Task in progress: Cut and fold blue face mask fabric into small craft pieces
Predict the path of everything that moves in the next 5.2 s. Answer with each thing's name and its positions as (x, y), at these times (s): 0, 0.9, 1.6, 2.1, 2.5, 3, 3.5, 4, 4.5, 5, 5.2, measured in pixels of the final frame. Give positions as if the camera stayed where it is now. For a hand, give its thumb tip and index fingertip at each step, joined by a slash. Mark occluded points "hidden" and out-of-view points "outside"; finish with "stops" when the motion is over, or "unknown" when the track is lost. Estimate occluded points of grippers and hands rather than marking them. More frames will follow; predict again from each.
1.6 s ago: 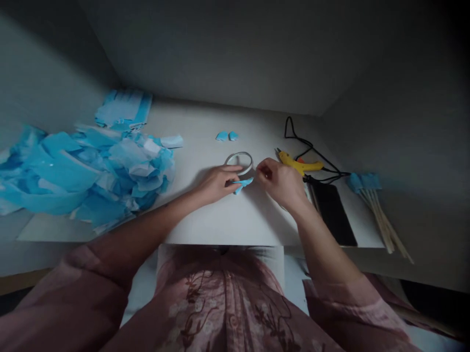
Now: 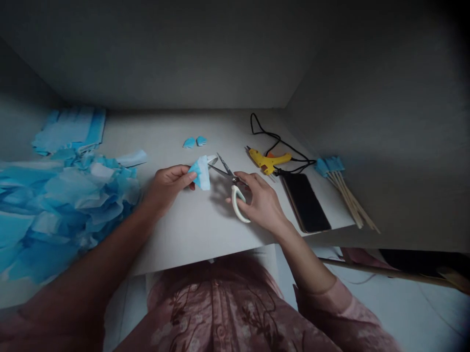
white-handled scissors: (234, 182) (249, 180) (250, 179) (241, 181) (242, 181) (245, 188) (253, 193) stops
thin white tape roll: (209, 161) (215, 165) (210, 163) (215, 171) (213, 171) (200, 167) (196, 173) stops
blue and white mask fabric piece: (201, 173) (205, 180) (202, 176) (209, 185) (209, 184) (203, 180) (202, 174) (205, 180) (210, 192) (205, 181) (206, 179)
small white tape strip: hidden hidden hidden hidden hidden (229, 184) hidden hidden hidden (217, 211) (210, 210)
left hand: (197, 173)/(196, 180) (203, 180)/(199, 186) (199, 177)/(195, 183) (206, 185)/(204, 190) (206, 184)/(204, 191) (200, 180)/(200, 185) (199, 175)/(198, 180) (205, 180)/(200, 189) (210, 191)/(203, 198) (204, 178)/(197, 188) (206, 180)/(198, 189)
right hand: (229, 196)/(233, 174) (236, 188)/(237, 177) (236, 191)/(242, 176) (231, 193)/(235, 178) (231, 191)/(235, 180) (256, 198)/(246, 182) (239, 177)/(233, 177) (241, 173)/(238, 177) (228, 184)/(223, 186) (222, 210)/(209, 200) (216, 210)/(198, 201)

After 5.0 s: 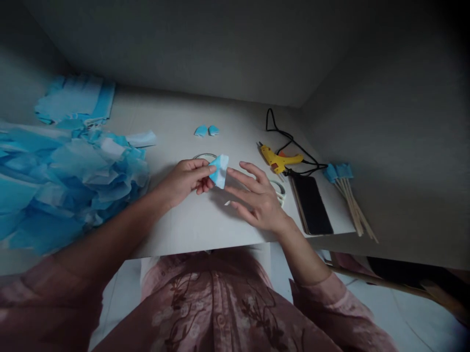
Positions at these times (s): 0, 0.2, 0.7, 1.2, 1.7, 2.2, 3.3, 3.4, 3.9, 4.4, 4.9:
blue and white mask fabric piece: (219, 171) (220, 169) (222, 168) (224, 169) (222, 175) (218, 179) (220, 178) (221, 177) (220, 177) (215, 173) (228, 177)
small white tape strip: (228, 203) (221, 202) (223, 195) (228, 194) (240, 189) (221, 207) (238, 181) (235, 179) (227, 176) hidden hidden
left hand: (219, 168)/(210, 177) (221, 170)/(211, 179) (224, 173)/(218, 179) (222, 175)/(217, 181) (222, 179)/(216, 185) (220, 180)/(216, 183) (223, 177)/(217, 182) (222, 176)/(217, 181) (224, 176)/(216, 181) (221, 173)/(217, 177) (225, 177)/(224, 178)
right hand: (233, 203)/(221, 191) (226, 202)/(210, 191) (230, 192)/(218, 179) (231, 193)/(219, 177) (239, 187)/(226, 175) (225, 207)/(221, 176) (244, 183)/(232, 172) (242, 179)/(234, 176) (231, 178)/(226, 182) (227, 186)/(220, 178) (232, 178)/(233, 161)

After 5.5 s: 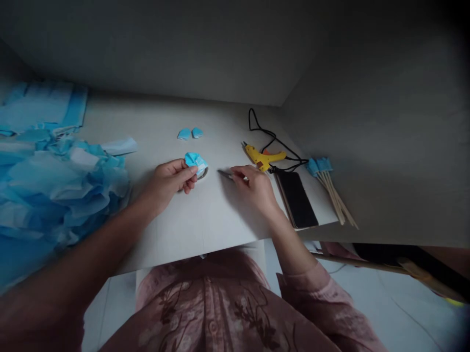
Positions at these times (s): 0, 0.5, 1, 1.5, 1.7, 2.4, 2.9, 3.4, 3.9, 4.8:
blue and white mask fabric piece: (195, 163) (199, 167) (205, 176) (206, 184) (206, 185) (210, 184) (205, 183) (207, 181) (207, 183) (202, 184)
left hand: (201, 170)/(195, 175) (202, 174)/(198, 177) (206, 184)/(200, 188) (206, 191)/(196, 195) (205, 192)/(198, 196) (210, 185)/(207, 189) (209, 188)/(204, 193) (210, 189)/(205, 191) (202, 171)/(208, 176) (204, 181)/(198, 184)
right hand: (236, 175)/(230, 172) (240, 169)/(238, 172) (227, 177)/(227, 178) (213, 182)/(205, 177) (213, 182)/(201, 174) (220, 177)/(202, 164) (208, 181)/(200, 161) (210, 177)/(205, 162) (211, 178)/(207, 159) (217, 181)/(213, 162)

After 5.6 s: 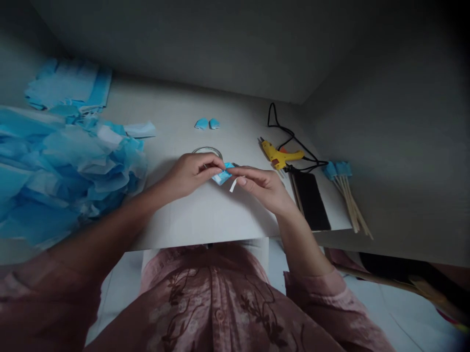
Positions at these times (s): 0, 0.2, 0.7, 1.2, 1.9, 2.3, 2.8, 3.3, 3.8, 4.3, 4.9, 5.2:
blue and white mask fabric piece: (223, 174) (224, 174) (222, 171) (225, 168) (223, 171) (217, 165) (215, 160) (215, 160) (215, 161) (215, 162) (222, 164) (220, 164)
small white tape strip: (233, 185) (233, 186) (234, 187) (236, 185) (231, 187) (240, 174) (229, 163) (223, 164) (219, 163) (219, 163) (218, 168) (218, 169)
left hand: (221, 169)/(223, 172) (220, 171)/(222, 174) (222, 161)/(223, 155) (226, 168)/(218, 177) (225, 173)/(220, 175) (219, 166)/(215, 171) (216, 163)/(213, 165) (217, 162)/(215, 164) (219, 162)/(217, 167) (220, 161)/(218, 165) (222, 163)/(217, 170) (222, 163)/(217, 169)
right hand: (235, 180)/(226, 172) (235, 181)/(226, 173) (236, 182)/(226, 173) (238, 181)/(228, 171) (234, 182)/(223, 178) (240, 171)/(231, 167) (238, 165)/(233, 168) (229, 165)/(226, 171) (222, 169)/(217, 171) (235, 157)/(230, 144) (224, 163)/(221, 143) (225, 164)/(222, 143)

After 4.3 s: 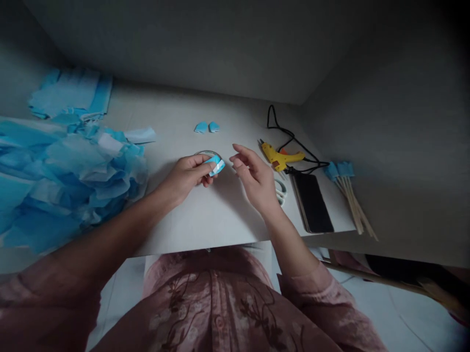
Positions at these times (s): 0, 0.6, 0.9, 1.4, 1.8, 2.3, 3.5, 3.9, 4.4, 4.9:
blue and white mask fabric piece: (215, 166) (221, 168) (220, 168) (224, 171) (225, 169) (224, 166) (222, 163) (235, 156) (200, 126) (200, 126)
small white tape strip: (219, 167) (218, 173) (218, 173) (224, 175) (227, 173) (229, 167) (224, 165) (237, 157) hidden hidden
left hand: (219, 165)/(218, 169) (222, 167)/(217, 174) (221, 167)/(217, 173) (227, 172)/(220, 179) (227, 175)/(219, 180) (222, 176)/(217, 177) (220, 168)/(214, 175) (221, 166)/(215, 174) (203, 150)/(201, 156) (225, 186)/(223, 193)
right hand: (235, 161)/(229, 148) (224, 167)/(220, 147) (225, 169)/(222, 147) (226, 167)/(226, 149) (230, 163)/(230, 149) (221, 170)/(224, 149) (237, 159)/(227, 149) (234, 163)/(237, 147) (233, 121)/(235, 108) (202, 132)/(201, 134)

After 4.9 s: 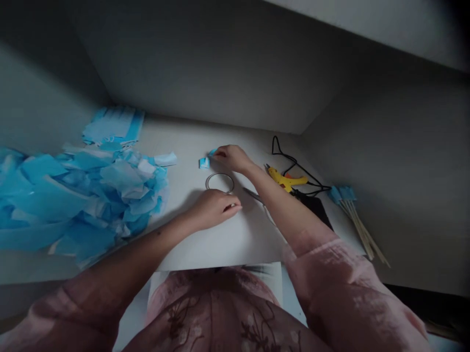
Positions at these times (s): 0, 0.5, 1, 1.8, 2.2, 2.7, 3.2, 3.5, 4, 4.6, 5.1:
white-handled scissors: (254, 196) (254, 196) (254, 196) (254, 196) (254, 196) (254, 196) (254, 196) (254, 196) (268, 203) (282, 230) (267, 230)
thin white tape roll: (220, 184) (220, 184) (220, 184) (220, 184) (220, 184) (220, 184) (220, 184) (222, 182) (231, 174) (237, 182) (232, 187)
blue and white mask fabric piece: (204, 162) (205, 145) (203, 148) (195, 133) (189, 137) (195, 130) (228, 158) stops
left hand: (238, 206)/(235, 212) (237, 216)/(234, 221) (237, 217)/(233, 222) (236, 218)/(232, 222) (236, 218)/(232, 222) (240, 219)/(234, 226) (227, 192)/(227, 199) (221, 194)/(221, 195) (227, 181)/(225, 190) (229, 183)/(223, 198) (226, 172)/(227, 199)
right hand: (216, 157)/(215, 159) (208, 145)/(205, 139) (222, 141)/(224, 138) (189, 151)/(186, 143) (211, 132)/(205, 131) (200, 132)/(196, 130) (226, 143)/(215, 119) (248, 167)/(240, 146) (276, 211)/(268, 201) (274, 251)/(260, 220) (298, 257)/(243, 227)

